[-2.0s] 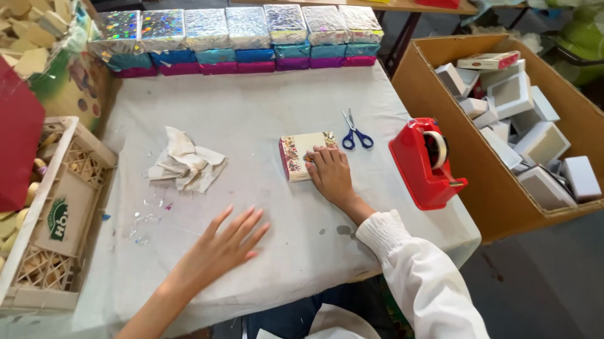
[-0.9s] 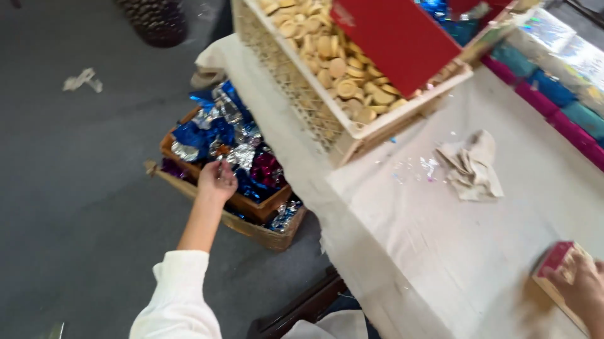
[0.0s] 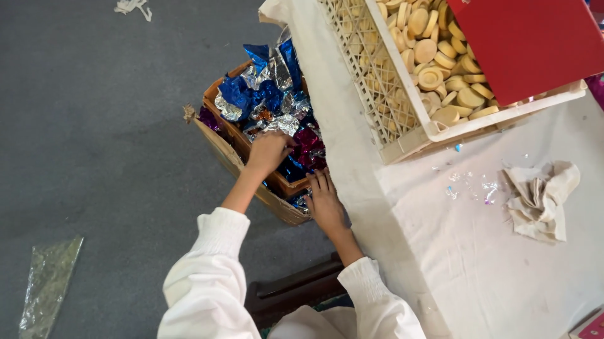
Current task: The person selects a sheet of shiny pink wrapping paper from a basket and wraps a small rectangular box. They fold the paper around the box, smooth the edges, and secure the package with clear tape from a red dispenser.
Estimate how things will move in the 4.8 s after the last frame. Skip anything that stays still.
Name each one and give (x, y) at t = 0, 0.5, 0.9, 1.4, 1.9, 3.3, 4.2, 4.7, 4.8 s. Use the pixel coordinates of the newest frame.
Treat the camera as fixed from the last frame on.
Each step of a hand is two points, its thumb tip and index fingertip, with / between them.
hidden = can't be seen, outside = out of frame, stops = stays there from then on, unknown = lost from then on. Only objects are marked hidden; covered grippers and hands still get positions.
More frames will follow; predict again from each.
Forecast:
pink and silver foil wrapping sheet: (308, 148) (308, 148) (300, 130) (306, 131) (294, 128) (275, 134) (305, 158) (350, 157) (345, 159)
left hand: (293, 151)/(292, 145) (307, 138)/(306, 130) (291, 114)/(292, 109) (303, 130)/(287, 98) (298, 125)/(264, 102) (272, 113)/(273, 111) (288, 120)/(292, 117) (310, 141)/(304, 132) (307, 133)/(299, 128)
right hand: (304, 196)/(309, 173) (306, 200)/(309, 175) (306, 200)/(309, 175) (305, 187)/(309, 174) (300, 185)/(309, 165) (297, 181)/(310, 159) (330, 176)/(335, 164) (366, 167)/(369, 160) (366, 170)/(368, 166)

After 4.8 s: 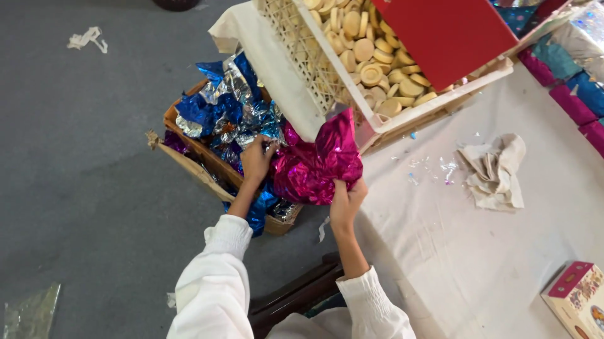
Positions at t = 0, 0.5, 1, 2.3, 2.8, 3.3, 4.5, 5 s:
pink and silver foil wrapping sheet: (319, 165) (329, 173) (328, 171) (297, 168) (297, 171) (322, 176) (356, 182) (351, 178)
blue foil sheet: (258, 209) (258, 209) (258, 209) (258, 209) (258, 209) (258, 209) (244, 187) hidden
crumpled magenta foil piece: hidden (279, 157) (279, 157) hidden hidden (279, 149) (285, 150) (290, 168)
left hand: (278, 145)/(269, 141) (268, 147)/(263, 145) (295, 150)/(290, 135) (279, 147)/(265, 127) (278, 149)/(265, 128) (273, 139)/(262, 127) (243, 185)/(246, 181) (288, 147)/(286, 137)
right hand: (338, 173)/(339, 169) (358, 176)/(355, 175) (347, 179)/(348, 165) (331, 180)/(338, 162) (330, 182)/(335, 162) (350, 183)/(347, 175) (378, 181)/(375, 174) (374, 178)/(373, 169)

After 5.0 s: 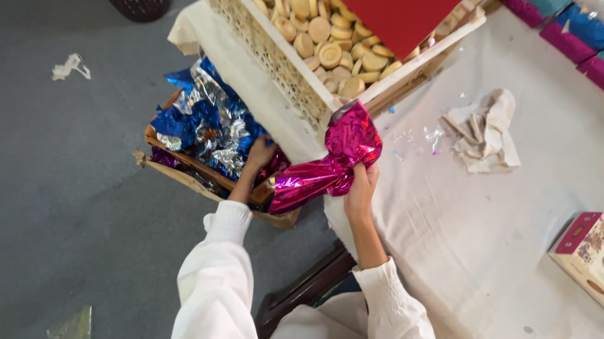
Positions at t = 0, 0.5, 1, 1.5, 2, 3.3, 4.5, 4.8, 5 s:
pink and silver foil wrapping sheet: (332, 162) (324, 160) (326, 155) (347, 175) (583, 224) outside outside outside outside
left hand: (272, 142)/(268, 132) (286, 148)/(290, 141) (285, 152)/(289, 145) (264, 170)/(250, 168) outside outside outside outside outside
right hand: (355, 158)/(352, 149) (347, 156)/(343, 145) (350, 153)/(348, 144) (373, 180)/(376, 168) outside outside outside outside outside

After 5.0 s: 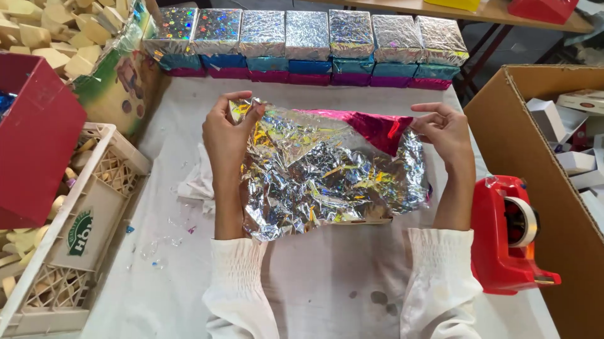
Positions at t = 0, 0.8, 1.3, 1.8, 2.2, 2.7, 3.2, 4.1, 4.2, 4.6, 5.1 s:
pink and silver foil wrapping sheet: (330, 169) (339, 203) (331, 207) (328, 196) (348, 201) (348, 205) (346, 210) (354, 256) (344, 259) (364, 229) (370, 235)
left hand: (263, 111)/(246, 97) (358, 176)/(359, 130) (358, 151)/(362, 144) (347, 130)/(347, 124) (344, 122)/(346, 116) (352, 124)/(354, 117) (348, 126)/(352, 121) (350, 116)/(351, 110) (352, 118)/(350, 107) (347, 115)/(341, 103) (336, 120)/(331, 105)
right hand: (415, 121)/(414, 108) (387, 125)/(387, 111) (378, 125)/(378, 112) (370, 141)/(385, 117) (373, 133)/(380, 106) (369, 130)/(373, 109) (367, 133)/(371, 116) (356, 135)/(367, 129) (349, 142)/(360, 134) (350, 136)/(356, 131) (346, 139)/(349, 137)

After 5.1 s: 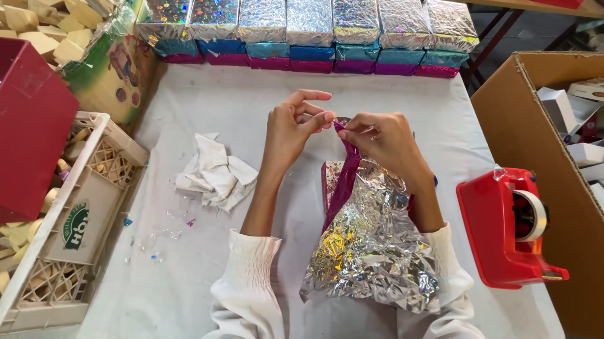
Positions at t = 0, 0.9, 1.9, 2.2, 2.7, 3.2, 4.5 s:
pink and silver foil wrapping sheet: (368, 231) (351, 227) (350, 221) (338, 197) (320, 208) (350, 225) (345, 225)
left hand: (332, 113)/(327, 97) (278, 111)/(272, 103) (361, 158)/(347, 98) (332, 123)/(319, 83) (282, 108)/(275, 75) (364, 144)/(358, 117) (338, 120)/(312, 99)
right hand: (344, 133)/(346, 130) (370, 130)/(370, 127) (367, 122)/(367, 117) (370, 122)/(376, 92) (380, 125)/(378, 119) (379, 123)/(371, 113) (352, 135)/(358, 130)

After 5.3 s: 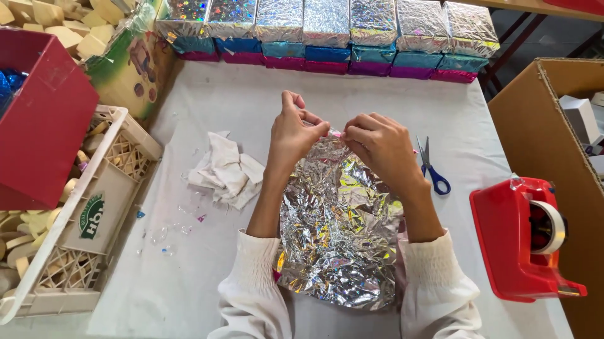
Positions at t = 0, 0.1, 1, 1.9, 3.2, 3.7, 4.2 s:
pink and silver foil wrapping sheet: (340, 221) (340, 221) (345, 208) (352, 213) (346, 192) (352, 183) (353, 172)
left hand: (327, 124)/(301, 105) (312, 117)/(290, 102) (267, 138)/(264, 128) (353, 151)/(344, 96) (313, 110)/(306, 86) (366, 165)/(362, 134) (359, 146)/(318, 96)
right hand: (344, 140)/(350, 138) (346, 142)/(352, 138) (374, 129)/(380, 126) (378, 125)/(381, 119) (390, 124)/(391, 103) (408, 112)/(412, 92) (408, 105)/(415, 90)

